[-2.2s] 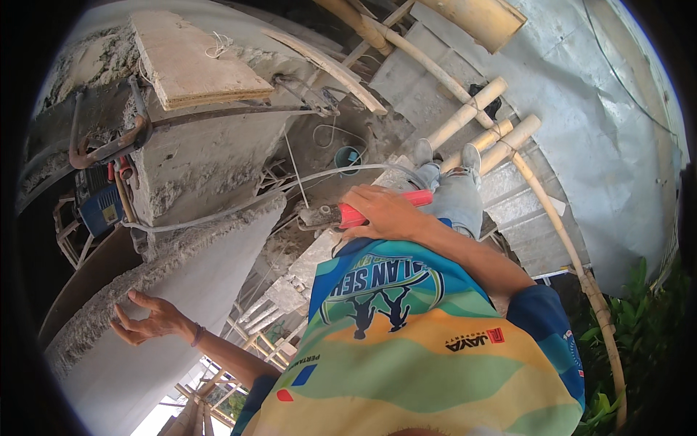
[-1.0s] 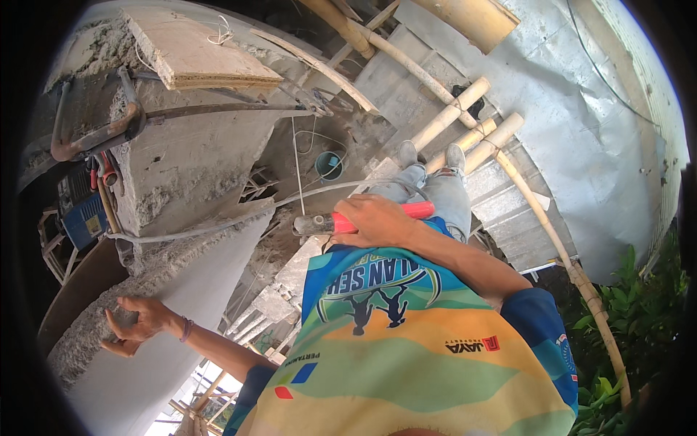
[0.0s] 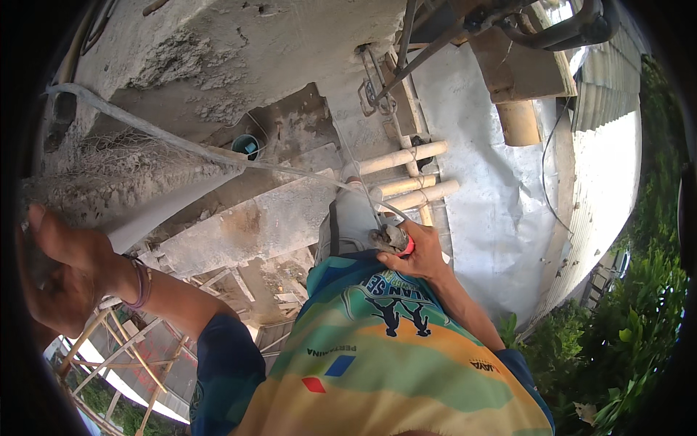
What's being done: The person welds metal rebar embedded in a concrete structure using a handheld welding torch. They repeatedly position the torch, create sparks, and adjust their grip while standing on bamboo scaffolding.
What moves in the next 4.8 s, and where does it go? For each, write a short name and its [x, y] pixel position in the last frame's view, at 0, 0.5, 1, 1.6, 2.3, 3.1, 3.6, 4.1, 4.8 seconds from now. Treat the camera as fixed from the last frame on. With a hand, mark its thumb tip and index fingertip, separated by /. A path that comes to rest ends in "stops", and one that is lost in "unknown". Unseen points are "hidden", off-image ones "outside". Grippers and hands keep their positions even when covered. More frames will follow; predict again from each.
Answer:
red-handled welding electrode holder: [401, 241] [374, 237] [306, 220] [324, 200] [326, 190] stops
right hand: [377, 257]/[394, 233] [347, 247]/[368, 230] [284, 211]/[309, 225] [305, 182]/[320, 201] [308, 175]/[321, 196] [310, 172]/[323, 193] stops

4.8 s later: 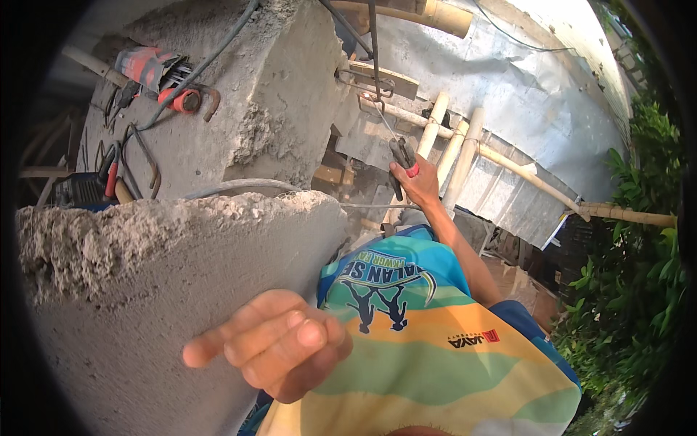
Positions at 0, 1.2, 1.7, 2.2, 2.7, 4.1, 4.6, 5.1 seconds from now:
left hand: [328, 321]/[338, 342] [318, 328]/[331, 350] [314, 328]/[330, 355] [316, 328]/[331, 352] [327, 316]/[333, 348] [321, 328]/[332, 352] [327, 320]/[334, 344] [326, 319]/[332, 343]

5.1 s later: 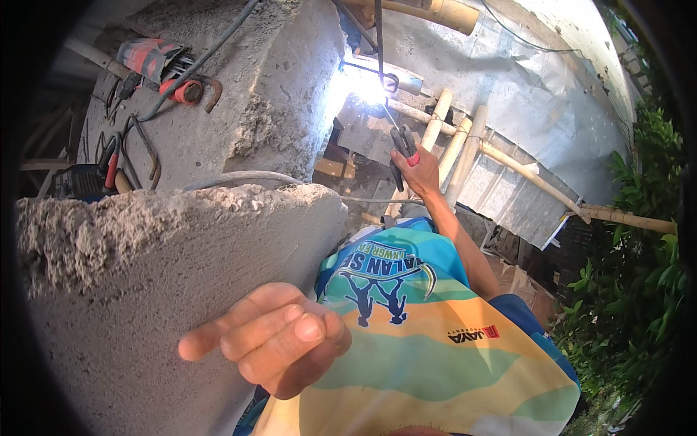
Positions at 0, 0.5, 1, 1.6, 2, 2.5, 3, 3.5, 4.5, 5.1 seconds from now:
red-handled welding electrode holder: [411, 155] [411, 154] [408, 160] [408, 157] [409, 156] [408, 156] [410, 156] [439, 189] [468, 140] [461, 142]
left hand: [325, 315]/[331, 339] [327, 314]/[332, 339] [325, 314]/[334, 336] [320, 318]/[330, 343] [318, 320]/[329, 343] [319, 318]/[328, 344] [319, 310]/[328, 336] [314, 279]/[311, 290] [210, 198]/[204, 192] [201, 212]/[198, 196]
right hand: [391, 154]/[409, 163] [391, 153]/[410, 162] [388, 161]/[408, 163] [390, 156]/[410, 162] [390, 156]/[409, 161] [390, 154]/[410, 162] [390, 158]/[409, 163] [421, 196]/[431, 185] [460, 130]/[455, 145] [451, 133]/[444, 141]

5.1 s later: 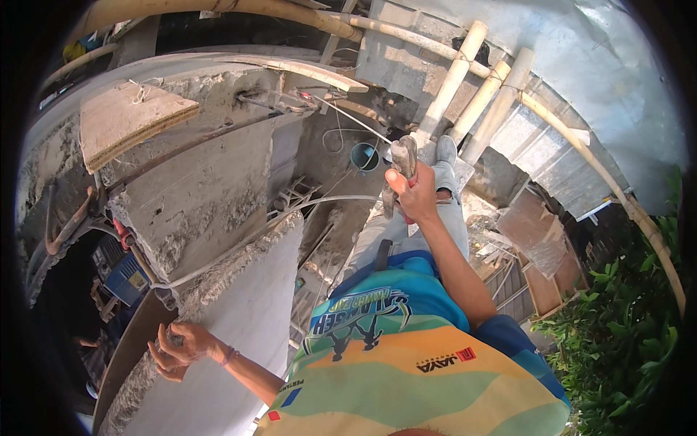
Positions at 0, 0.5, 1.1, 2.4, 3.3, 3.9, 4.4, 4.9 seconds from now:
right hand: [386, 174]/[390, 168] [379, 170]/[385, 163] [377, 169]/[382, 162] [379, 169]/[385, 164] [375, 167]/[382, 161] stops

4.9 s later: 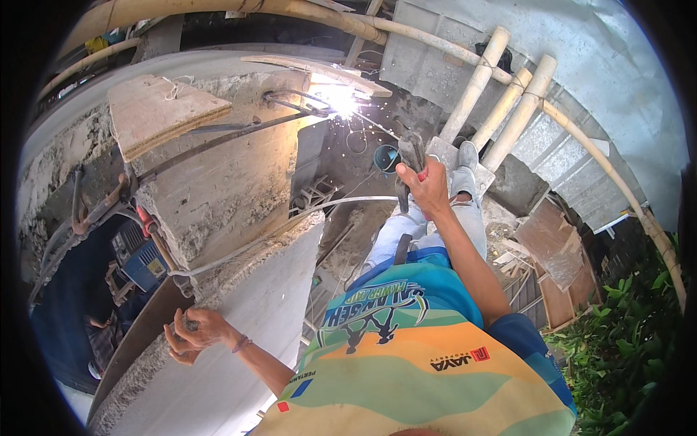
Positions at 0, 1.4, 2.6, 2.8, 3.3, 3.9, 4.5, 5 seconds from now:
red-handled welding electrode holder: [419, 171] [455, 201] [351, 176] [346, 171] [343, 167] [342, 165] [348, 164] [401, 218]
left hand: [183, 315]/[179, 312] [185, 309]/[187, 312] [211, 343]/[212, 352] [212, 344]/[213, 355] [211, 344]/[213, 355] [211, 343]/[214, 356] [208, 332]/[213, 348] [210, 324]/[211, 340]
right hand: [397, 167]/[405, 167] [447, 192]/[452, 189] [325, 174]/[349, 171] [321, 172]/[344, 164] [318, 168]/[344, 165] [317, 165]/[345, 164] [325, 170]/[351, 164] [382, 225]/[394, 208]

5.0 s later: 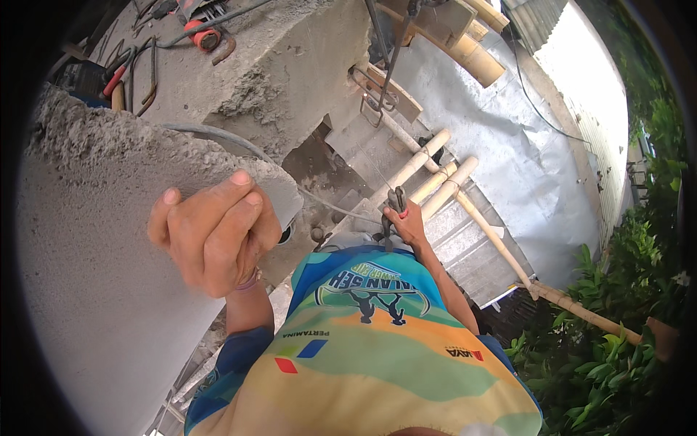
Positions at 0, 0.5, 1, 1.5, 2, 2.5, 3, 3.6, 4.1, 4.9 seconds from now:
red-handled welding electrode holder: [400, 209] [405, 214] [407, 212] [408, 211] [406, 191] [394, 163] [391, 156] stops
left hand: [244, 183]/[251, 203] [239, 176]/[241, 198] [235, 177]/[244, 208] [234, 177]/[240, 206] [238, 187]/[235, 214] [242, 218]/[225, 238] [208, 240]/[221, 258] [207, 238]/[216, 260] [210, 238]/[216, 257] [208, 239]/[213, 254]
right hand: [384, 211]/[389, 203] [390, 216]/[395, 211] [392, 216]/[399, 202] [393, 215]/[400, 196] [389, 189]/[394, 185] [378, 155]/[385, 155] [374, 148]/[384, 155] stops

